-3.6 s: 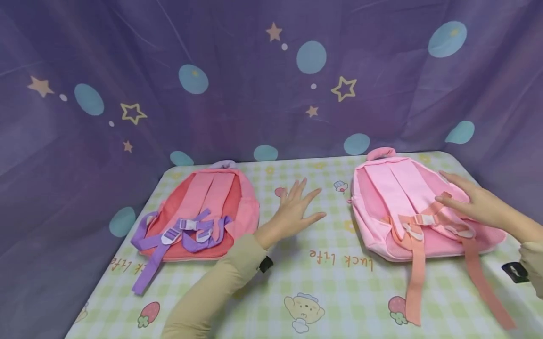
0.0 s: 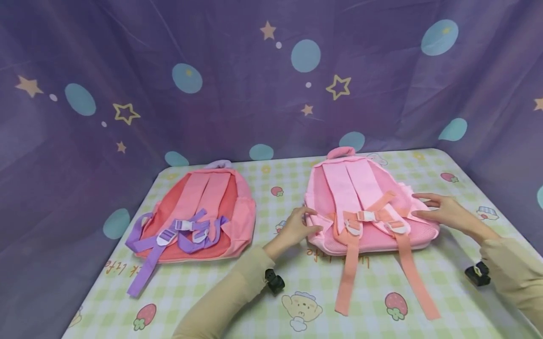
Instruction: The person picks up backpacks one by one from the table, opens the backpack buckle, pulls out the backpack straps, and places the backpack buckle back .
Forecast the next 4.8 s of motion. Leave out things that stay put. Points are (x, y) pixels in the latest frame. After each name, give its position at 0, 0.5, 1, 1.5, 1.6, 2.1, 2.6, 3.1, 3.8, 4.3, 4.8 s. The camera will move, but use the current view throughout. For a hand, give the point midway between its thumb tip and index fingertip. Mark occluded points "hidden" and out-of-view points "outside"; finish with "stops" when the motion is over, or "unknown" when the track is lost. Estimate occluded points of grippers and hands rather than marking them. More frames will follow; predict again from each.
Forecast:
light pink backpack with peach straps: (362, 206) (344, 205) (332, 205) (324, 204) (323, 204) (316, 204) stops
left hand: (313, 221) (295, 219) (282, 218) (273, 218) (271, 218) (265, 218) (268, 212) (291, 210) (305, 213) stops
right hand: (408, 204) (388, 204) (376, 203) (366, 203) (365, 203) (358, 203) (360, 198) (341, 201) (321, 213) (315, 216) (312, 216)

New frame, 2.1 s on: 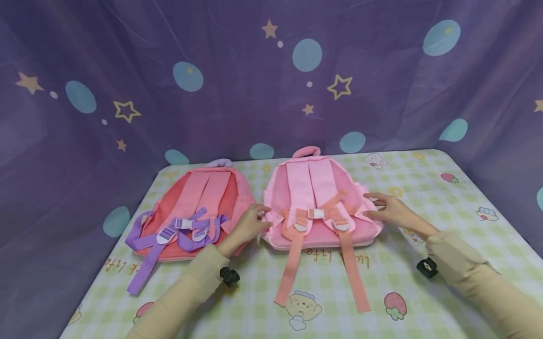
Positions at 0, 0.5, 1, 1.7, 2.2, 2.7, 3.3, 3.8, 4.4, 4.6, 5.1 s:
left hand: (266, 217) (268, 211) (292, 209) (305, 213) (307, 215) (308, 216) (305, 212) (305, 208) (299, 206) stops
right hand: (359, 203) (360, 198) (341, 201) (321, 212) (316, 215) (312, 216) (312, 213) (312, 209) (320, 207) (322, 207) (321, 212)

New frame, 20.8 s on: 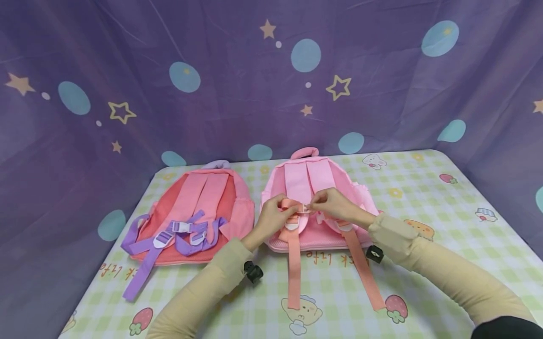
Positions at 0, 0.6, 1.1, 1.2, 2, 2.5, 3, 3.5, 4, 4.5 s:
left hand: (290, 207) (289, 208) (285, 214) (288, 216) (294, 227) (294, 221) (297, 211) (300, 208) stops
right hand: (302, 208) (304, 209) (306, 207) (306, 207) (308, 206) (308, 207) (309, 210) stops

